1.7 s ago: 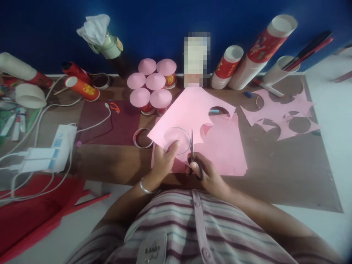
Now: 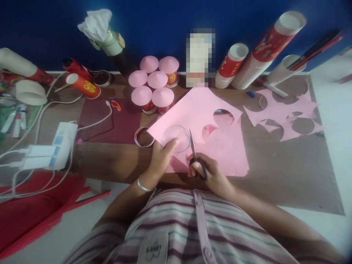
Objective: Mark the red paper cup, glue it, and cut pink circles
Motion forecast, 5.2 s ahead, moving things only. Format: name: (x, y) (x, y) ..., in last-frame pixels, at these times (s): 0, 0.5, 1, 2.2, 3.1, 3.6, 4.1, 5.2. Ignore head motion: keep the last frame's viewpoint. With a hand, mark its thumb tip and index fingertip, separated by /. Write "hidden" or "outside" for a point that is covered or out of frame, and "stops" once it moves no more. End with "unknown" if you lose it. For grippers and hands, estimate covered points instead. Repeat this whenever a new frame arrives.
pink paper sheet with drawn circle: (193, 121) (193, 121) (193, 118) (197, 118) (199, 122) (199, 125) (199, 126) (200, 131)
black-handled scissors: (195, 156) (195, 155) (194, 150) stops
left hand: (178, 138)/(173, 137) (177, 135)/(174, 136) (178, 131)/(176, 132) (179, 129)/(177, 128) (180, 132)/(180, 127) (179, 131)/(178, 120) (179, 131)/(177, 118) (174, 129)/(171, 118)
right hand: (193, 161)/(189, 162) (193, 160)/(190, 162) (192, 155)/(190, 160) (194, 154)/(191, 155) (195, 153)/(191, 157) stops

